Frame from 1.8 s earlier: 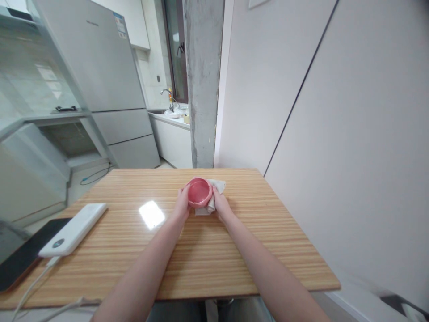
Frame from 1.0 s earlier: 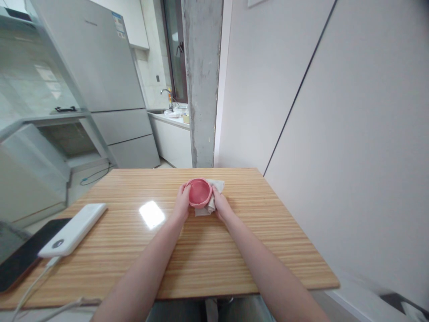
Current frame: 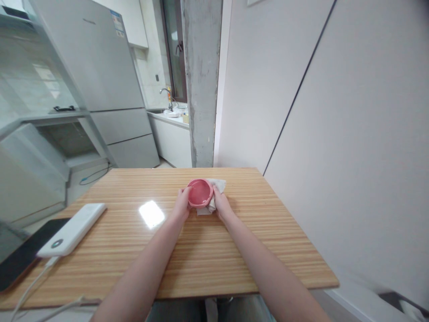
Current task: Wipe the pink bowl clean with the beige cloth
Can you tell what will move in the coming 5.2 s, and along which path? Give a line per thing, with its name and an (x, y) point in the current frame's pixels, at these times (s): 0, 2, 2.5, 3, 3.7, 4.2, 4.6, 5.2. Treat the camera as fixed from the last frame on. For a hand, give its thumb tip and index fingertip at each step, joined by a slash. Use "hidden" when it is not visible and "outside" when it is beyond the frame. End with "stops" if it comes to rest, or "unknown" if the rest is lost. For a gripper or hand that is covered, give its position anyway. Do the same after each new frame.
pink bowl: (200, 193) (192, 185) (202, 189) (250, 177) (252, 184) stops
beige cloth: (213, 199) (205, 206) (206, 207) (206, 207) (206, 207) (206, 207) (205, 204) (203, 203)
left hand: (193, 186)/(192, 186) (183, 183)/(186, 179) (192, 183)/(194, 180) (207, 199)/(207, 201) (208, 202)/(208, 205) (211, 207)/(210, 208) (210, 223)/(212, 212) (198, 190)/(197, 190)
right hand: (212, 185)/(208, 187) (205, 189)/(201, 193) (207, 187)/(209, 178) (257, 178)/(260, 176) (259, 184)/(259, 186) (262, 186)/(259, 187) (262, 183)/(264, 185) (213, 190)/(215, 185)

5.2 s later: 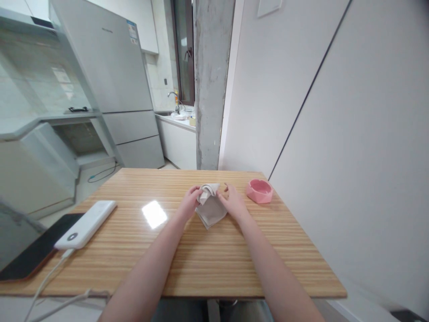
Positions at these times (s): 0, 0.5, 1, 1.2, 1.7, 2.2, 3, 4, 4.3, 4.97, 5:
pink bowl: (259, 191) (259, 191) (259, 191) (259, 191) (259, 191) (259, 191) (259, 191) (256, 186) (216, 188) (155, 184) (153, 186)
beige cloth: (210, 205) (207, 197) (209, 198) (208, 201) (211, 205) (271, 230) (278, 228) stops
left hand: (205, 191)/(203, 192) (181, 184)/(181, 188) (182, 194)/(179, 187) (189, 190)/(193, 182) (222, 209)/(225, 206) (217, 206)/(219, 208) (215, 213)/(217, 209) (215, 206)/(217, 206) (211, 203)/(214, 189) (163, 190)/(158, 188) (161, 191)/(156, 189)
right hand: (219, 193)/(221, 187) (227, 194)/(229, 186) (233, 195)/(232, 185) (226, 198)/(223, 192) (221, 196)/(220, 187) (279, 214)/(269, 209) (214, 207)/(203, 200) (248, 192)/(247, 190) (217, 199)/(213, 197) (213, 198)/(209, 197) (213, 199)/(209, 198)

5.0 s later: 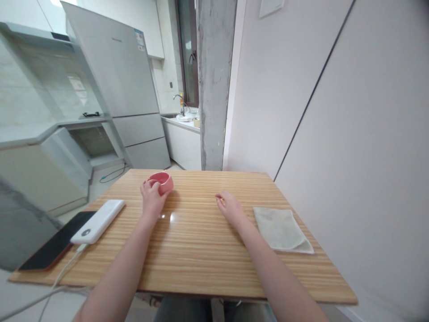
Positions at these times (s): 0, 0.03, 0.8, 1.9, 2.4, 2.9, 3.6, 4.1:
beige cloth: (282, 230) (282, 230) (282, 230) (151, 220) (135, 222) stops
left hand: (168, 189)/(163, 188) (167, 190)/(162, 189) (162, 192)/(157, 190) (143, 212)/(147, 196) (173, 203)/(178, 195) (219, 209)/(223, 206) (204, 199)/(209, 197) (163, 190)/(161, 187)
right hand: (217, 198)/(213, 197) (217, 199)/(213, 198) (248, 201)/(248, 195) (223, 196)/(219, 194) (220, 198)/(214, 196) (220, 205)/(211, 202) stops

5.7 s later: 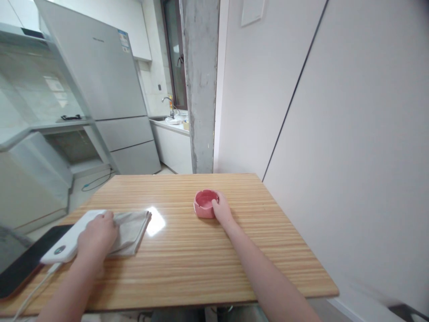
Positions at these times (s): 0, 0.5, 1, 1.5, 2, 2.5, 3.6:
pink bowl: (206, 204) (206, 205) (206, 205) (202, 201) (196, 192) (199, 194) (194, 193)
beige cloth: (127, 233) (138, 231) (222, 188) (209, 199) (205, 197) (210, 199) (204, 199)
left hand: (113, 220)/(115, 220) (134, 218)/(131, 221) (194, 186)/(192, 183) (198, 199)/(201, 197) (197, 194)/(192, 187) (201, 196)/(189, 183) (195, 193)/(188, 182)
right hand: (214, 201)/(208, 191) (215, 194)/(217, 181) (226, 187)/(223, 183) (202, 217)/(203, 209) (201, 209)/(196, 201) (202, 208)/(195, 200) (202, 210)/(196, 204)

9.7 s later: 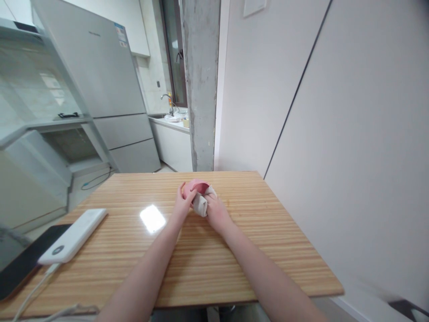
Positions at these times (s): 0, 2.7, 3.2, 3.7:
right hand: (201, 206)/(197, 205) (203, 206)/(199, 203) (203, 208)/(196, 202) (201, 203)/(201, 186)

